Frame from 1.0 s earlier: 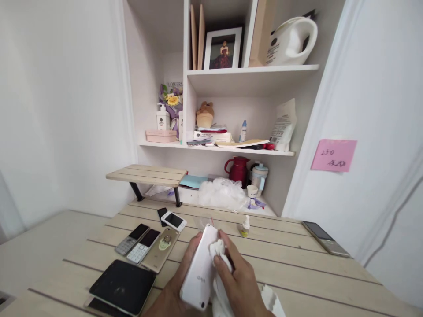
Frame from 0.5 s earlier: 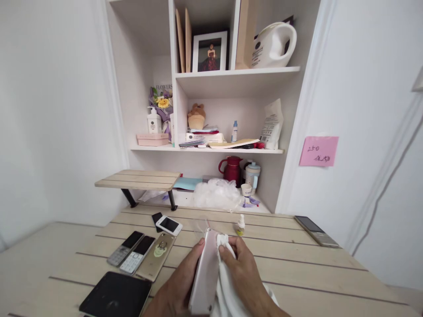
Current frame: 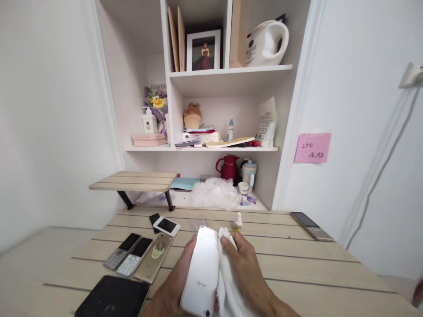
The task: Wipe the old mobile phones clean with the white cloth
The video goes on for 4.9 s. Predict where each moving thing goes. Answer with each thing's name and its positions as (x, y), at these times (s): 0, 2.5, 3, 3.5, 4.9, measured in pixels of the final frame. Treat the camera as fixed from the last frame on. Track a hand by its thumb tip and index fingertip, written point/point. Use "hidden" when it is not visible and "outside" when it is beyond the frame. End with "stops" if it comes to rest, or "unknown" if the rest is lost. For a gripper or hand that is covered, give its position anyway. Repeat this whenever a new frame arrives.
pale pink smartphone: (202, 271) hidden hidden (198, 265) (202, 282)
white cloth: (228, 280) hidden (227, 246) (216, 260) (216, 308)

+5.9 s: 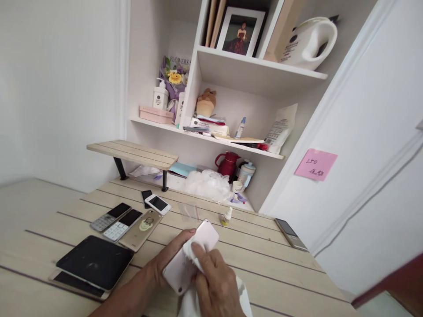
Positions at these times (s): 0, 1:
white cloth: (196, 286) (218, 271)
left hand: (196, 231)/(204, 254) (192, 223)/(211, 251)
right hand: (205, 271)/(196, 245) (223, 247)/(215, 231)

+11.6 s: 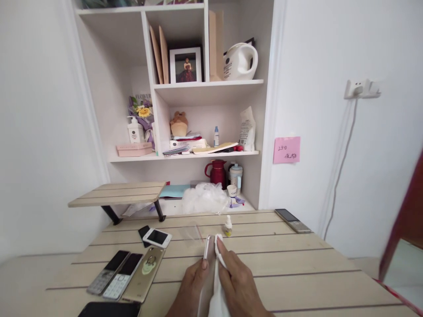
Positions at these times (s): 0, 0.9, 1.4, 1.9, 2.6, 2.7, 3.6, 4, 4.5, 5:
pale pink smartphone: hidden (203, 286) (208, 282) (211, 271) (212, 270) (212, 270) (206, 263) (209, 260) (206, 264) (201, 267)
white cloth: (219, 284) (213, 288) (222, 289) (222, 284) (224, 284) (223, 284) (222, 289) (223, 289) (217, 294) (214, 294)
right hand: (224, 270)/(217, 242) (221, 280)/(207, 255) (227, 266)/(216, 243) (224, 264)/(216, 244) (226, 260)/(218, 244) (224, 265)/(216, 246) (221, 264)/(217, 255) (222, 260)/(218, 240) (217, 267)/(213, 244) (218, 278)/(211, 251)

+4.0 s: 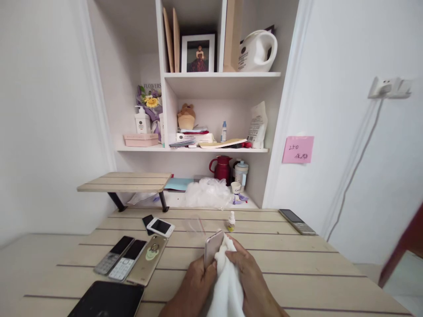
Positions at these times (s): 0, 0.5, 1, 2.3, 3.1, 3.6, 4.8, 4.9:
pale pink smartphone: (212, 251) (209, 255) (204, 258) (202, 246) (208, 249) (209, 259) (213, 264) (213, 264)
white cloth: (226, 280) (220, 284) (217, 284) (225, 282) (235, 271) (236, 265) (226, 272) (226, 272)
left hand: (217, 263)/(222, 265) (211, 264)/(214, 275) (211, 261)/(217, 265) (209, 250)/(215, 252) (191, 236)/(218, 239) (198, 237)/(225, 252) (217, 273)/(226, 256) (220, 267)/(229, 254)
right hand: (226, 253)/(222, 233) (221, 259)/(217, 237) (222, 269)/(215, 243) (224, 254)/(220, 247) (228, 245)/(229, 254) (229, 245)/(234, 253) (226, 259)/(226, 232) (228, 255)/(228, 230)

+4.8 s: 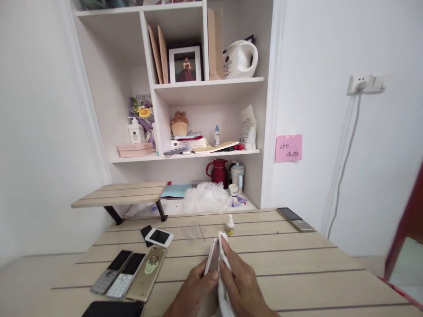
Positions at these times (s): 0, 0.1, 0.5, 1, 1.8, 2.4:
pale pink smartphone: (211, 273) (212, 273) (211, 269) (213, 268) (216, 266) (213, 262)
left hand: (215, 282)/(224, 262) (218, 275)/(227, 261) (215, 269)/(224, 256) unknown
right hand: (224, 266)/(223, 238) (226, 261)/(224, 235) (224, 268)/(222, 239) (223, 267)/(225, 239) (229, 255)/(223, 237) (228, 258)/(224, 255)

